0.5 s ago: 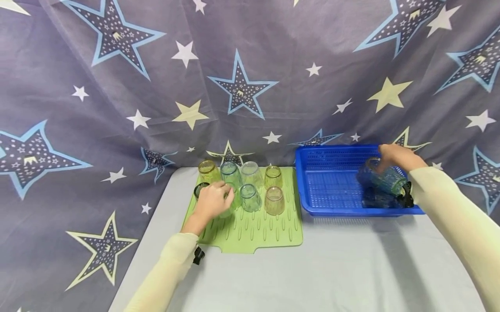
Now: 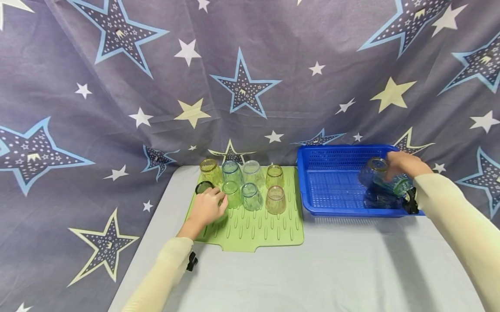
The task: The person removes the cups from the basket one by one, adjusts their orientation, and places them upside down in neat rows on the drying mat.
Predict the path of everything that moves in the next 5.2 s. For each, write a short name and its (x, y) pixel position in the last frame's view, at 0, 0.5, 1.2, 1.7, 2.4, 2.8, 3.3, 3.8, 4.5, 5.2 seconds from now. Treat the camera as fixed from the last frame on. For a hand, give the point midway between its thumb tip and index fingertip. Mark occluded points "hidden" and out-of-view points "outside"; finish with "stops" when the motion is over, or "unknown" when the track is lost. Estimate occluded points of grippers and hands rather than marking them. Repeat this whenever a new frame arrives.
light green glass cup: (395, 184) (395, 184) (395, 186) (396, 186) (396, 183) (385, 173) (377, 163) (376, 161) (379, 154) (378, 142)
right hand: (383, 175) (384, 179) (383, 183) (383, 183) (382, 180) (379, 173) (372, 165) (372, 162) (376, 149) (371, 138)

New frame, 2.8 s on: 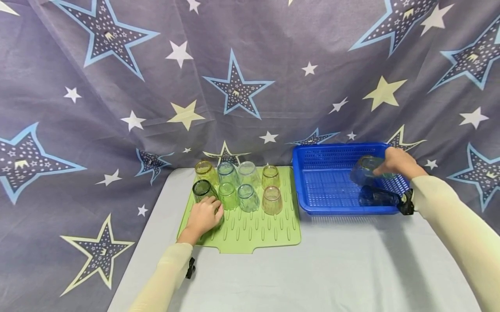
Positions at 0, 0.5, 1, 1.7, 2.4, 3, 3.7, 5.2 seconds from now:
light green glass cup: (378, 171) (370, 162) (369, 160) (372, 152) (371, 140) (357, 139) (340, 140) (306, 165)
left hand: (216, 205) (216, 204) (216, 205) (216, 204) (215, 205) (218, 204) (224, 192) (290, 152)
right hand: (373, 171) (366, 163) (366, 160) (369, 147) (364, 137) (351, 134) (334, 135) (298, 158)

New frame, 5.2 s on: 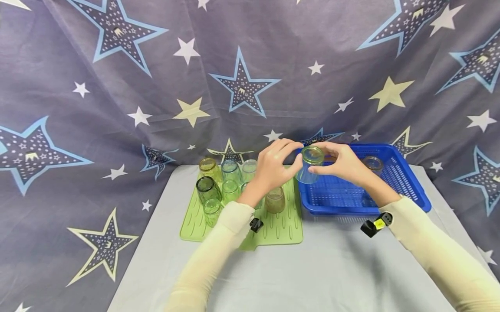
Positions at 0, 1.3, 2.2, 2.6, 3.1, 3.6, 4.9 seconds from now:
light green glass cup: (310, 164) (308, 175) (309, 174) (306, 175) (290, 176) (268, 184) (242, 193)
left hand: (295, 151) (312, 155) (306, 151) (304, 151) (288, 159) (266, 169) (239, 177)
right hand: (303, 157) (297, 168) (300, 163) (299, 161) (319, 151) (347, 151) (365, 165)

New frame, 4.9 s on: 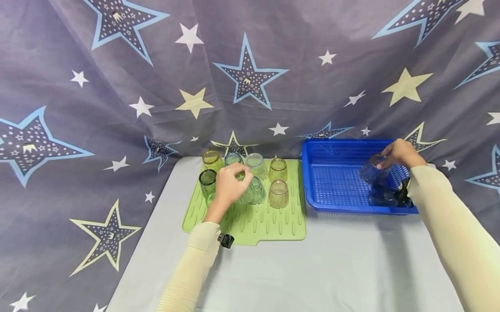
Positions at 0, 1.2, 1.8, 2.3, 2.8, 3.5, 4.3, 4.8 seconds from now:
light green glass cup: (245, 188) (245, 194) (242, 197) (240, 203) (239, 205) hidden hidden hidden
left hand: (243, 172) (247, 180) (245, 182) (244, 189) (243, 192) stops

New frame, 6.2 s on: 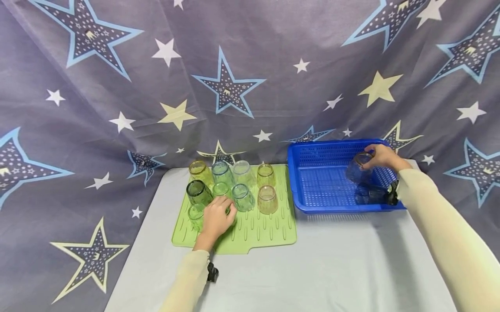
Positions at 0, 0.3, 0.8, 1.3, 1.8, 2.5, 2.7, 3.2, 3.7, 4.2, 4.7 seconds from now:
amber tinted glass cup: (359, 167) (359, 168) (356, 166) (352, 166) (348, 157) (339, 149) (333, 150) (321, 159) (313, 166) (310, 175) (306, 183)
right hand: (356, 160) (358, 164) (353, 162) (348, 161) (345, 152) (339, 142) (332, 143) (319, 152) (310, 159) (306, 166) (299, 174)

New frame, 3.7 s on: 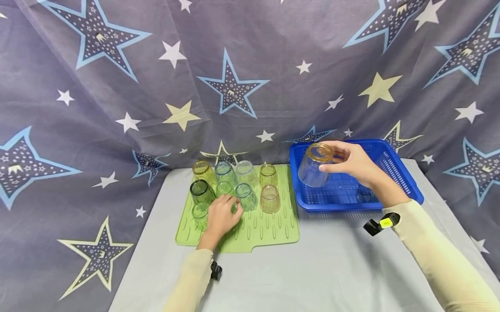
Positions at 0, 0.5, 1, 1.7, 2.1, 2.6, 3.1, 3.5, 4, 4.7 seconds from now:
amber tinted glass cup: (316, 165) (313, 173) (309, 181) (304, 189) (302, 189) (299, 191) (294, 188) (292, 188) (283, 189) (267, 194)
left hand: (233, 202) (239, 192) (261, 177) (301, 171) (305, 174) (303, 175) (293, 170) (291, 169) (283, 170) (267, 178)
right hand: (312, 158) (309, 164) (301, 172) (295, 178) (293, 178) (290, 181) (291, 172) (297, 165) (326, 156) (362, 175)

